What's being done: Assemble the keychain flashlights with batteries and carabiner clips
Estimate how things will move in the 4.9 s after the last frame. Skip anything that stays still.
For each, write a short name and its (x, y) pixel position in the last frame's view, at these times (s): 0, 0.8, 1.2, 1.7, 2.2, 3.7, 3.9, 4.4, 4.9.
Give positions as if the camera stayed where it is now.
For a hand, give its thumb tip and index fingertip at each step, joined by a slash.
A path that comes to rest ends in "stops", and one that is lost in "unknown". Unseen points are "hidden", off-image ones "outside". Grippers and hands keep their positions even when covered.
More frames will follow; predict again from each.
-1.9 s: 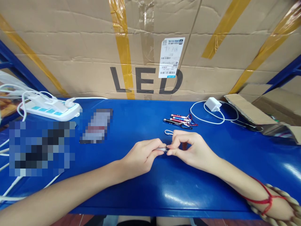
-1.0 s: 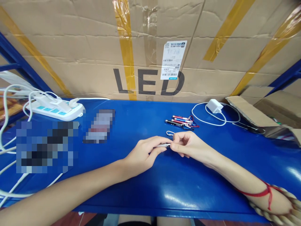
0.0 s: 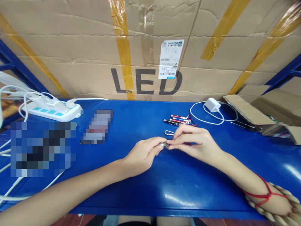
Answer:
silver flashlight body: (162, 144) (158, 147) (158, 148) (159, 148) (164, 157) (159, 150) (159, 150) (161, 146) (160, 144)
small flashlight end cap: (167, 145) (164, 147) (165, 147) (168, 148) (170, 159) (166, 150) (165, 149) (167, 146) (165, 143)
left hand: (161, 145)/(169, 148) (160, 148)/(165, 150) (162, 149)/(163, 151) (163, 149)/(169, 145) (164, 155)/(173, 158) (160, 150)/(166, 153) (161, 150)/(166, 152) (163, 148)/(169, 147) (163, 145)/(168, 143)
right hand: (171, 146)/(168, 147) (160, 150)/(171, 152) (160, 151)/(172, 151) (166, 150)/(174, 150) (168, 164)/(174, 153) (165, 150)/(169, 154) (164, 149)/(173, 154) (165, 147)/(175, 149) (166, 141)/(164, 141)

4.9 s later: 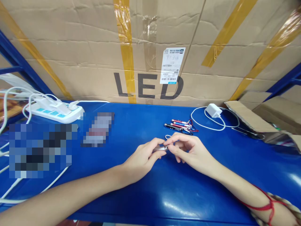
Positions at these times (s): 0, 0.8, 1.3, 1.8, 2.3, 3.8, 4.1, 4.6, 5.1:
silver flashlight body: (161, 149) (164, 148) (165, 151) (165, 156) (163, 155) (162, 152) (163, 154) (159, 155) (160, 155)
small flashlight end cap: (166, 148) (169, 148) (171, 151) (171, 156) (169, 155) (168, 152) (167, 154) stops
left hand: (164, 150)/(168, 149) (160, 149)/(165, 155) (162, 152)/(170, 155) (164, 155)/(170, 160) (163, 155)/(169, 158) (163, 152)/(168, 157) (162, 154)/(168, 159) (161, 157)/(163, 160) (161, 155)/(162, 162)
right hand: (167, 146)/(165, 146) (169, 149)/(168, 148) (169, 155)/(172, 151) (167, 160)/(172, 155) (165, 159)/(171, 156) (173, 150)/(172, 154) (171, 152)/(172, 156) (172, 153)/(171, 158) (170, 155)/(170, 160)

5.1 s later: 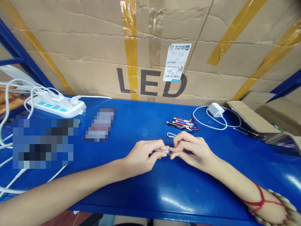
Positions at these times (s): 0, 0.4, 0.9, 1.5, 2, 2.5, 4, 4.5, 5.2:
silver flashlight body: (163, 151) (165, 150) (163, 147) (162, 141) (163, 141) (165, 146) (162, 146) (164, 149) (162, 146)
small flashlight end cap: (169, 152) (171, 150) (171, 147) (169, 140) (168, 140) (168, 147) (167, 145) (166, 149) (166, 145)
left hand: (164, 152)/(164, 158) (165, 150)/(166, 158) (164, 147)/(176, 146) (166, 141)/(168, 143) (164, 140)/(164, 150) (164, 141)/(161, 154) (162, 148)/(169, 148) (161, 150)/(169, 151) (161, 148)/(166, 153)
right hand: (173, 151)/(172, 156) (170, 150)/(173, 155) (171, 152)/(177, 152) (172, 142)/(173, 140) (175, 143)/(167, 139) (169, 151)/(164, 144) (171, 146)/(167, 149) (171, 149)/(166, 155) (170, 145)/(164, 146)

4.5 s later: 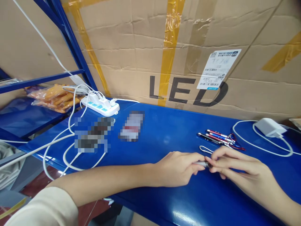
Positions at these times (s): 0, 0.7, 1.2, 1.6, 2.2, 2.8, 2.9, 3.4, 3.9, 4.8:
silver flashlight body: (201, 163) (201, 160) (201, 158) (202, 161) (205, 168) (201, 156) (202, 158) (202, 162) (198, 165) (197, 162)
small flashlight end cap: (207, 164) (207, 160) (209, 160) (215, 164) (213, 169) (208, 157) (209, 160) (210, 164) (210, 168) (208, 165)
left hand: (199, 164)/(208, 167) (200, 162)/(205, 169) (201, 160)/(209, 160) (204, 163)/(208, 166) (205, 170)/(218, 171) (200, 158)/(208, 160) (200, 159)/(208, 163) (201, 162)/(209, 166) (197, 166)/(206, 170) (199, 165)/(205, 166)
right hand: (214, 166)/(207, 171) (212, 161)/(205, 161) (214, 160)/(208, 160) (216, 166)/(218, 169) (213, 179)/(230, 183) (211, 163)/(208, 157) (213, 163)/(209, 158) (213, 169)/(216, 174) (211, 169)/(212, 176) (204, 164)/(218, 173)

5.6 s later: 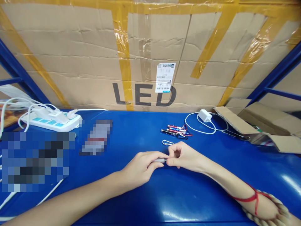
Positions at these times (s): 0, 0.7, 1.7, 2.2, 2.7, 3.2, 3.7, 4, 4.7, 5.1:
silver flashlight body: (160, 161) (157, 154) (160, 154) (159, 164) (160, 164) (160, 160) (156, 158) (158, 160) (154, 155) (154, 155)
small flashlight end cap: (166, 161) (163, 153) (164, 155) (165, 164) (164, 163) (164, 160) (165, 159) (165, 159) (162, 153) (162, 153)
left hand: (161, 161)/(170, 161) (156, 155)/(163, 157) (160, 154)/(161, 162) (159, 166)/(158, 170) (158, 162)/(158, 171) (158, 158)/(159, 165) (160, 160)/(162, 160) (161, 161)/(171, 159) (158, 156)/(164, 154) (159, 155)/(163, 153)
right hand: (163, 165)/(174, 162) (160, 156)/(161, 152) (165, 155)/(165, 158) (164, 160)/(166, 169) (160, 167)/(167, 167) (160, 166)/(168, 162) (163, 162)/(167, 160) (163, 162)/(170, 161) (163, 151)/(167, 154) (164, 152)/(164, 151)

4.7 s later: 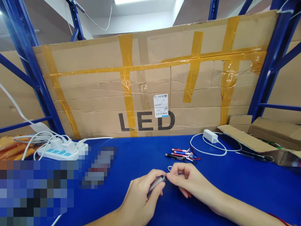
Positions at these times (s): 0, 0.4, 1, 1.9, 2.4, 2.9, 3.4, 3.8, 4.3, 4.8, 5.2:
small flashlight end cap: (165, 178) (165, 177) (165, 179) (167, 179) (168, 177) (167, 178) (169, 184) (169, 183) stops
left hand: (162, 182)/(168, 180) (163, 181)/(168, 180) (163, 182)/(168, 183) (164, 183)/(168, 179) (161, 178)/(167, 183) (162, 178)/(167, 183) (164, 183)/(168, 190) (164, 183)/(168, 190) (164, 182)/(168, 191) (165, 185)/(167, 191) (163, 185)/(165, 195)
right hand: (164, 173)/(171, 180) (165, 174)/(168, 176) (164, 179)/(165, 179) (165, 176)/(166, 179) (166, 173)/(168, 176) (166, 173)/(169, 177) (166, 190)/(174, 186) (165, 190)/(175, 186) (165, 187)/(174, 185) (165, 183)/(174, 184) (166, 179)/(175, 184)

